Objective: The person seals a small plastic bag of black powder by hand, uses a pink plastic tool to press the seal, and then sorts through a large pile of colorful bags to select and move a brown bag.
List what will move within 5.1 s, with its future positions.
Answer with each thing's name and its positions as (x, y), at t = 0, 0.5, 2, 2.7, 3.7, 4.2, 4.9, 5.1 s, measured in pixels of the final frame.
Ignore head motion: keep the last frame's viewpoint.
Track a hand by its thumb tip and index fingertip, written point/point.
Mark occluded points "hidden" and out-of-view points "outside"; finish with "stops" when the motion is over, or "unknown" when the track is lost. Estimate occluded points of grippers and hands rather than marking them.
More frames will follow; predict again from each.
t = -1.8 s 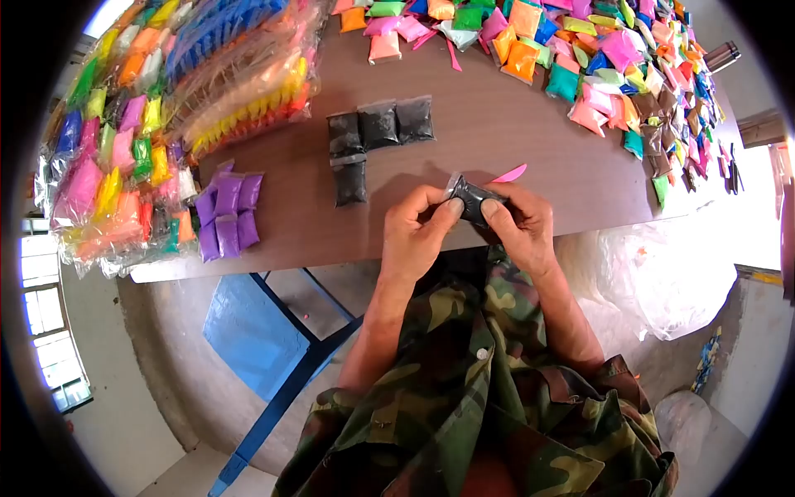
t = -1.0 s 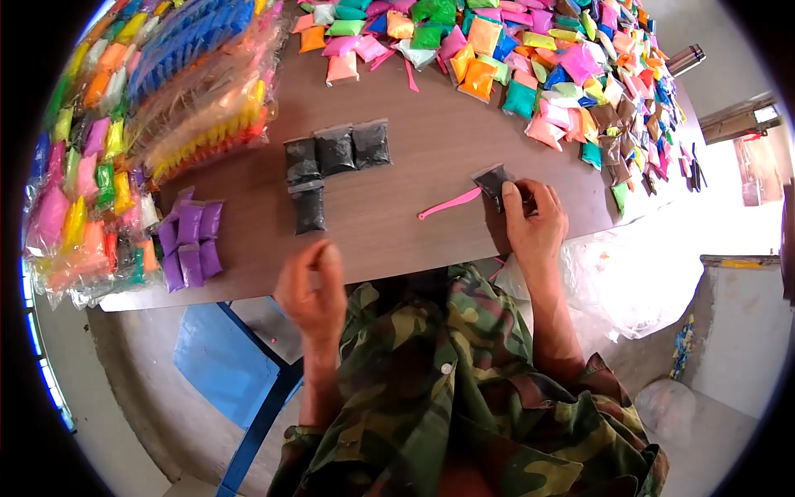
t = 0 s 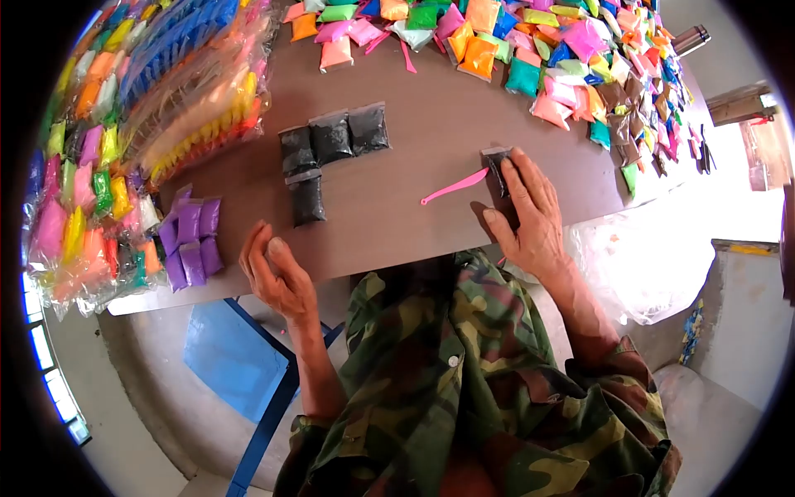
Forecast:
small bag of black powder: (499, 170) (503, 166) (517, 191) (517, 185) (512, 184) (502, 182) stops
pink plastic tool: (455, 186) (469, 183) (523, 173) (511, 158) (497, 196) (499, 199) (472, 173) (484, 194)
left hand: (275, 240)/(268, 228) (461, 201)/(458, 183) (509, 173)/(509, 170) (498, 160)/(497, 156) (483, 197)/(478, 195) (486, 207)/(483, 206) (461, 181)/(457, 181) (475, 198)/(469, 197)
right hand: (491, 212)/(507, 164) (497, 211)/(505, 172) (508, 206)/(519, 193) (512, 208)/(522, 189) (517, 201)/(523, 187) (518, 200)/(518, 187) (512, 195)/(516, 185) (511, 197)/(516, 185)

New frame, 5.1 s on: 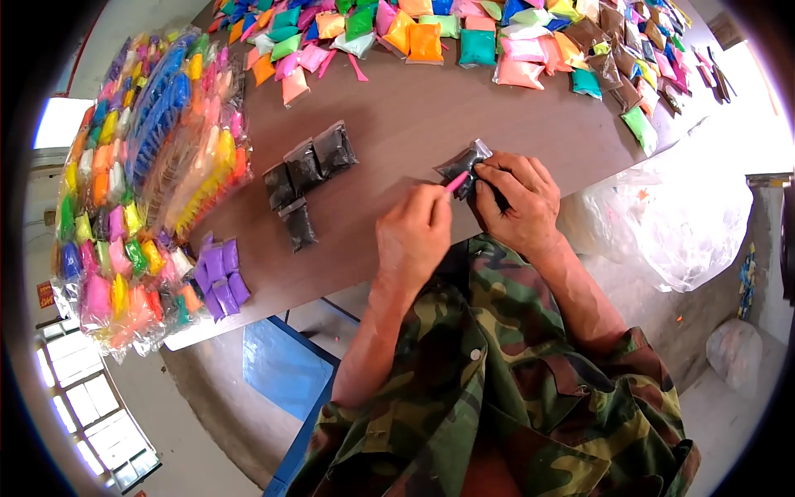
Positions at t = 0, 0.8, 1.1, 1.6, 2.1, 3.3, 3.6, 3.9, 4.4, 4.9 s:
small bag of black powder: (465, 169) (462, 170) (461, 168) (491, 138) (484, 147) (482, 153) (483, 148) stops
pink plastic tool: (450, 188) (406, 199) (401, 198) (401, 198) (403, 199) (274, 254) (268, 245) stops
left hand: (444, 192)/(438, 193) (402, 208)/(396, 207) (399, 208)/(394, 207) (400, 210)/(393, 208) (402, 208)/(396, 206) (275, 262)/(274, 260) (268, 253)/(267, 251) stops
right hand: (484, 182)/(483, 169) (469, 192)/(477, 166) (462, 183)/(473, 153) (517, 139)/(519, 116) (493, 185)/(498, 145) (487, 199)/(496, 142) (491, 193)/(496, 144) (493, 184)/(495, 146) (489, 195)/(494, 147) (481, 190)/(487, 139)

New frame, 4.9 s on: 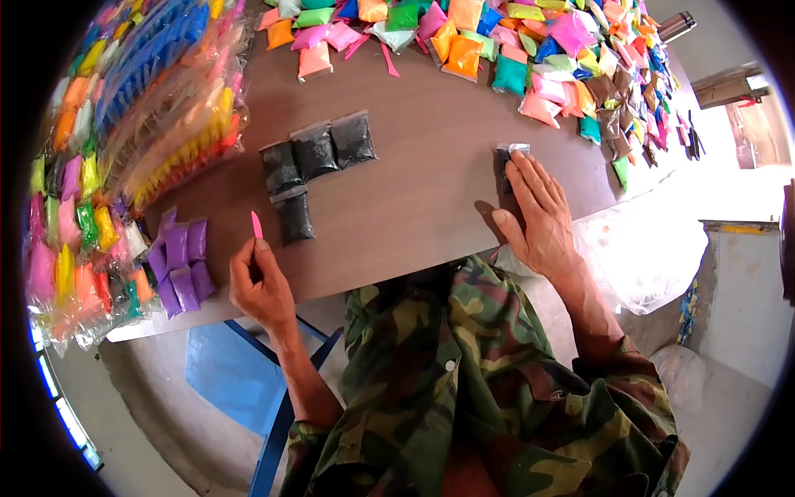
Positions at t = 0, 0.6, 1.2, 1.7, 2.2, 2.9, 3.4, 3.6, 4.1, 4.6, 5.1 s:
small bag of black powder: (509, 168) (510, 165) (506, 167) (517, 166) (379, 217) (293, 214) stops
right hand: (499, 209)/(513, 164) (498, 209)/(516, 162) (501, 207)/(513, 166) (514, 192)/(529, 156) (393, 242)/(378, 217) (301, 243)/(281, 222) (296, 250)/(275, 221) (319, 252)/(303, 225) (490, 62)/(492, 40) outside outside

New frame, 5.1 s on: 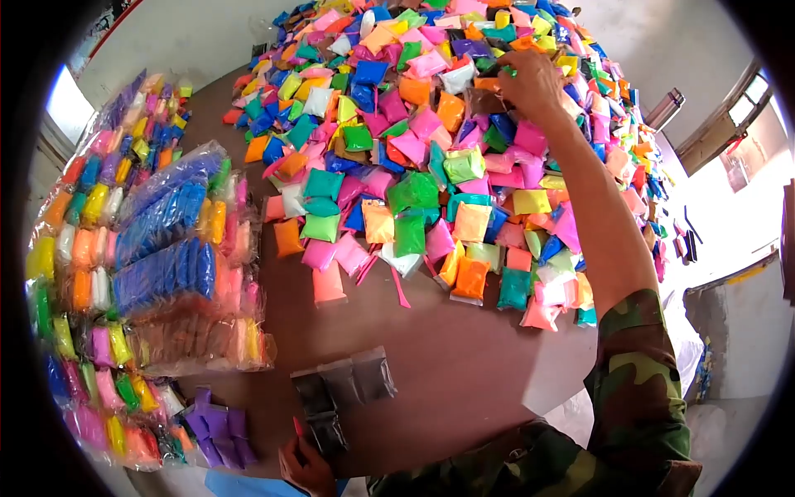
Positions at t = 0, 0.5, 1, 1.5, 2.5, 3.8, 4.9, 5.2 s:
small bag of black powder: (493, 71) (490, 85) (492, 178) (486, 295) (452, 391) (453, 398) (446, 398) (441, 397)
left hand: (303, 436)/(296, 435) (301, 440)/(298, 439) (302, 441)/(299, 439) (298, 446)/(295, 443) (456, 420)/(448, 407) (446, 420)/(444, 410) (462, 423)/(454, 412) (454, 421)/(448, 414)
right hand: (503, 72)/(507, 57) (492, 90)/(484, 71) (522, 175)/(520, 164) (518, 323)/(513, 318) (475, 413)/(471, 399) (468, 419)/(465, 408) (472, 415)/(468, 406) (467, 421)/(464, 406)

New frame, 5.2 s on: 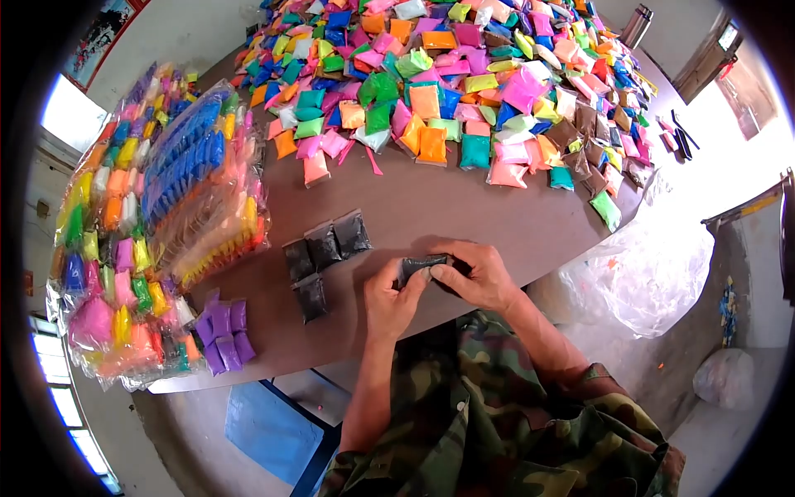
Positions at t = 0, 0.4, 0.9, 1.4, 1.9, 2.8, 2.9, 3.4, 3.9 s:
small bag of black powder: (424, 268) (431, 268) (431, 271) (424, 264) (433, 258) (443, 246) (443, 242) (443, 244) (442, 256)
left hand: (425, 269)/(420, 266) (419, 265)/(416, 261) (422, 267)/(416, 260) (423, 266)/(418, 262) (418, 265)/(414, 261) (442, 254)/(434, 236) (445, 254)/(441, 239) (448, 265)/(441, 256) (440, 266)/(437, 261)
right hand: (436, 267)/(434, 255) (439, 267)/(436, 256) (438, 270)/(432, 255) (436, 269)/(433, 249) (441, 262)/(440, 244) (461, 243)/(454, 233) (460, 243)/(453, 233) (451, 246)/(445, 238) (449, 257)/(444, 252)

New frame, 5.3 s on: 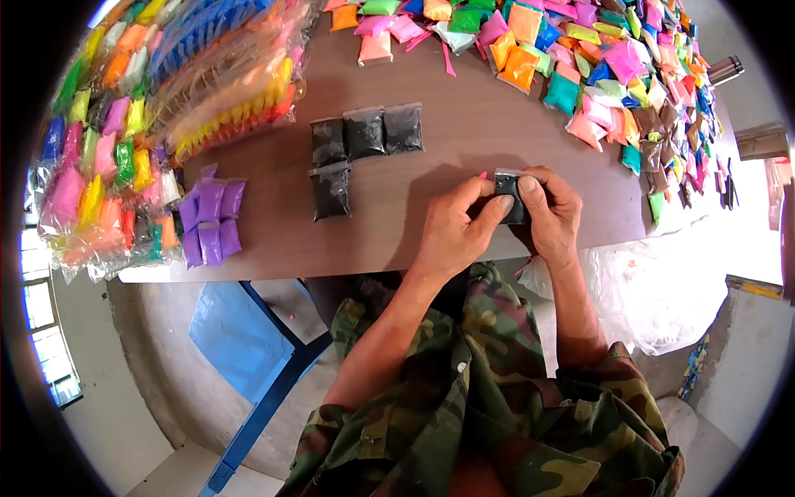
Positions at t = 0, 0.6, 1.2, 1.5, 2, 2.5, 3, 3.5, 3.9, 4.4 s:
small bag of black powder: (511, 196) (508, 178) (514, 182) (512, 183) (508, 198) (503, 206) (512, 191) (507, 177) (519, 184) (513, 186)
right hand: (525, 178)/(514, 179) (512, 184)/(506, 179) (514, 186)/(505, 180) (514, 187)/(506, 183) (513, 189)/(507, 189) (518, 186)/(513, 188) (527, 178)/(518, 173) (515, 187)/(509, 183) stops

